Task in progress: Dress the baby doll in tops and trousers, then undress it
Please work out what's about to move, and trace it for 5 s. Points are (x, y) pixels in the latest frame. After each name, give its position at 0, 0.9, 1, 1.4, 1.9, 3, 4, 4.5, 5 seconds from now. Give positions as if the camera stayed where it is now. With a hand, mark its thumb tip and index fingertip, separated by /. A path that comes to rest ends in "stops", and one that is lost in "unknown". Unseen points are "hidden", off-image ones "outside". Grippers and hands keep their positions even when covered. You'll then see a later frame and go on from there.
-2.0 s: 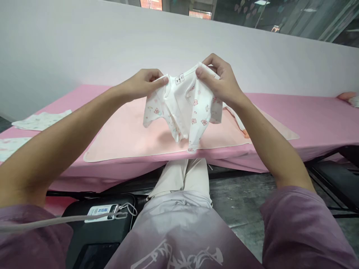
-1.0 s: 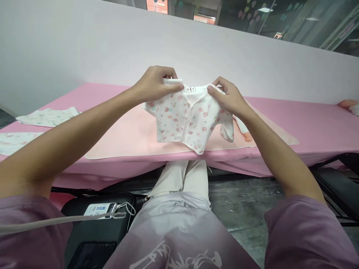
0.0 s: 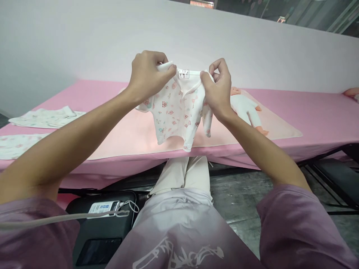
white baby top with pink print: (178, 107) (172, 101) (172, 100) (171, 103) (174, 106) (180, 96) (181, 104) (182, 93) (184, 94)
left hand: (174, 71)/(163, 78) (168, 74)/(162, 84) (167, 74)/(162, 84) (171, 71)/(163, 81) (183, 65)/(171, 77) (189, 34)/(174, 59) (175, 19)/(171, 44) unknown
right hand: (189, 69)/(196, 74) (190, 79)/(196, 73) (194, 78)/(198, 73) (183, 77)/(191, 74) (183, 63)/(188, 68) (175, 110)/(175, 108) (169, 93)/(174, 88) (173, 62)/(175, 76) (174, 66)/(176, 77)

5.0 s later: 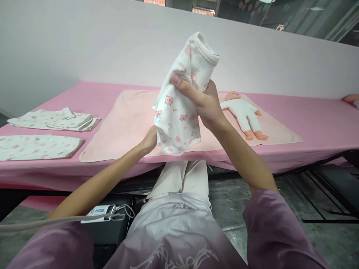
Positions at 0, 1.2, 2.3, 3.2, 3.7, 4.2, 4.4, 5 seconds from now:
white baby top with pink print: (182, 99) (167, 103) (153, 103) (10, 143) outside (1, 146) (13, 146) (14, 148)
left hand: (161, 122)/(164, 123) (165, 137)/(162, 132) (155, 99)/(151, 95) outside (36, 140)/(44, 139) (36, 150)/(43, 141) (19, 159)/(26, 151) (10, 153)/(14, 154)
right hand: (171, 72)/(174, 82) (148, 87)/(159, 90) (154, 126)/(153, 117) unknown

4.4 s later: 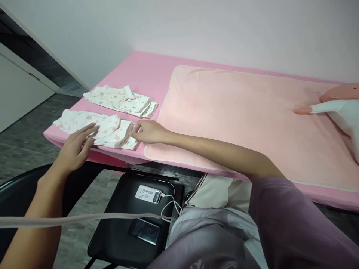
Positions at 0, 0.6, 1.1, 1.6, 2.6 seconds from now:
white baby top with pink print: (93, 126) (93, 128) (98, 127) (100, 127) (89, 125)
left hand: (97, 140)/(100, 130) (91, 134)/(93, 133) (109, 147)/(111, 140) (97, 128)/(91, 127) (118, 128)/(115, 118)
right hand: (130, 135)/(135, 136) (131, 135)/(124, 129) (133, 128)/(130, 125) (136, 127)/(133, 125) (129, 139)/(122, 135)

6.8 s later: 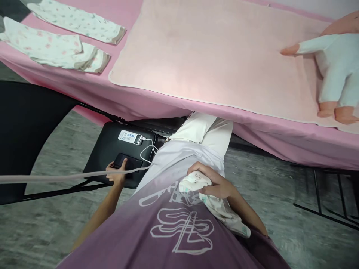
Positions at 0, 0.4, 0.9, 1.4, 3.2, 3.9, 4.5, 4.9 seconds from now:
white baby top with green print: (210, 198) (210, 197) (209, 197) (226, 188) (224, 19) (212, 61) (213, 47) (213, 47)
left hand: (126, 159)/(114, 163) (126, 157)/(116, 164) (124, 157)/(116, 163) (84, 126)/(86, 123) unknown
right hand: (195, 193)/(189, 177) (195, 191)/(189, 176) (194, 191)/(187, 176) (216, 178)/(213, 160) (277, 2)/(278, 20) (264, 34)/(264, 48) (252, 41)/(255, 45) (260, 34)/(267, 29)

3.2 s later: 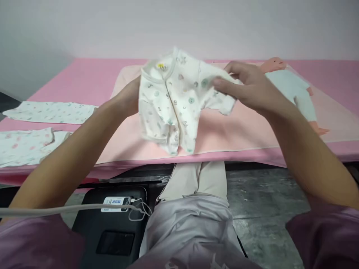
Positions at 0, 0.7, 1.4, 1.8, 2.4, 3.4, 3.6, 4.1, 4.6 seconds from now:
white baby top with green print: (177, 101) (183, 113) (182, 99) (181, 100) (181, 95) (182, 96) (183, 94) (177, 98) (179, 96)
right hand: (213, 88)/(220, 93) (217, 88)/(222, 95) (211, 88)/(214, 90) (215, 83)/(219, 78) (179, 99)/(185, 105) (181, 109)/(182, 99) (170, 101)/(169, 90) (152, 114)/(146, 109) (152, 114)/(145, 109)

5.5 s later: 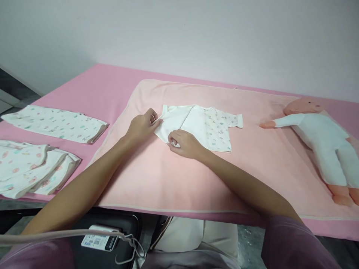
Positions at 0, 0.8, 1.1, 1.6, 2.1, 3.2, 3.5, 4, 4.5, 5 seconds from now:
white baby top with green print: (197, 127) (197, 124) (195, 126) (198, 128) (198, 129) (188, 126) stops
baby doll with white body: (323, 138) (323, 138) (323, 138) (323, 138) (323, 138) (324, 136) (322, 137) (295, 134) (215, 119) (213, 125)
left hand: (161, 121)/(155, 122) (174, 142)/(178, 127) (199, 120)/(197, 115) (218, 102)/(216, 109) (221, 118)/(220, 110) (279, 127)/(272, 122) (282, 127)/(272, 121) (250, 116)/(243, 113) (183, 106)/(177, 103) (191, 117)/(190, 113)
right hand: (170, 144)/(172, 144) (193, 130)/(194, 129) (204, 146)/(211, 145) (243, 132)/(243, 137) (233, 152)/(225, 139) (345, 131)/outside (323, 130)/(344, 136) (335, 114)/(339, 118) (243, 107)/(245, 106) (220, 108)/(216, 99)

